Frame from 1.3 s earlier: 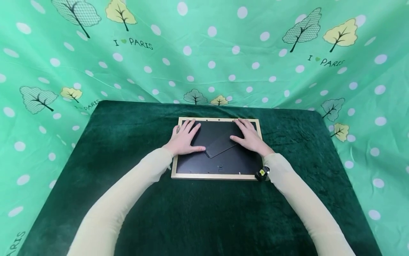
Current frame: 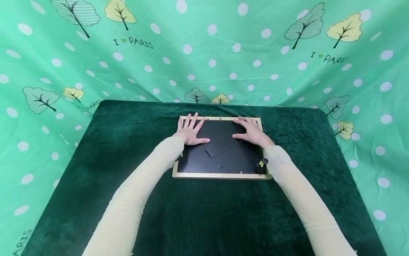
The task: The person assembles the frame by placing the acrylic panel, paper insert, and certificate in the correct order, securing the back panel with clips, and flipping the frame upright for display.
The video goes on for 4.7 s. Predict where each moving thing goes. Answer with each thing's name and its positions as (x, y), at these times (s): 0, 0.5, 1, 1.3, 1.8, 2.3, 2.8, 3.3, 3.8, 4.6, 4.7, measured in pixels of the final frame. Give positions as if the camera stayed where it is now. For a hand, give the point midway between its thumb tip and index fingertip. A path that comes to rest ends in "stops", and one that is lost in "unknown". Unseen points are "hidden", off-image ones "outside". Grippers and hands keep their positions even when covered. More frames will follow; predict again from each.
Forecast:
right hand: (232, 128) (232, 128) (231, 128) (231, 129) (231, 129) (231, 126) (205, 124) (206, 124) (206, 126) stops

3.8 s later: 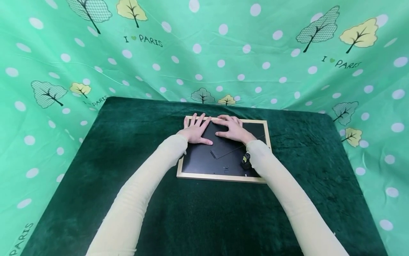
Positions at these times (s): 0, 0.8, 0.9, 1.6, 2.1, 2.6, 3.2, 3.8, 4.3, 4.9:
wooden picture frame with certificate: (226, 148) (226, 148) (226, 148) (226, 148) (226, 148) (226, 148) (227, 148) (228, 145) (231, 136) (226, 120)
right hand: (212, 127) (211, 129) (211, 129) (214, 127) (249, 136) unknown

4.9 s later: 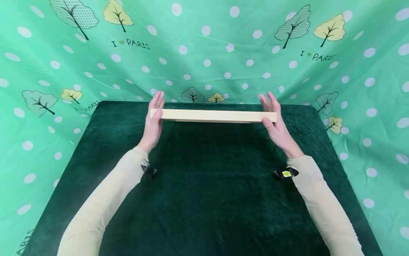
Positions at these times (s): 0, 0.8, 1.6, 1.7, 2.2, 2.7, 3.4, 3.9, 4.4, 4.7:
wooden picture frame with certificate: (213, 116) (163, 114) (144, 126) (141, 125) (134, 126) stops
left hand: (157, 99) (103, 68) (98, 63) (98, 60) (109, 63) (113, 67) (108, 59) (111, 65) stops
right hand: (265, 103) (214, 104) (163, 130) (159, 131) (135, 144) (156, 134) (176, 137) (177, 131) (159, 150) (166, 141)

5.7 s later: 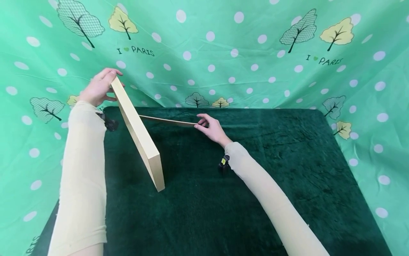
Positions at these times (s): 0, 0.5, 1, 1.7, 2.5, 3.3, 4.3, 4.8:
wooden picture frame with certificate: (137, 134) (143, 128) (153, 126) (153, 126) (153, 125) (162, 128) (196, 131) (214, 132)
left hand: (116, 72) (113, 68) (122, 64) (114, 63) (118, 74) (122, 77) (146, 94) (163, 111)
right hand: (194, 120) (196, 115) (200, 116) (197, 118) (183, 137) (197, 126) (248, 111) (268, 106)

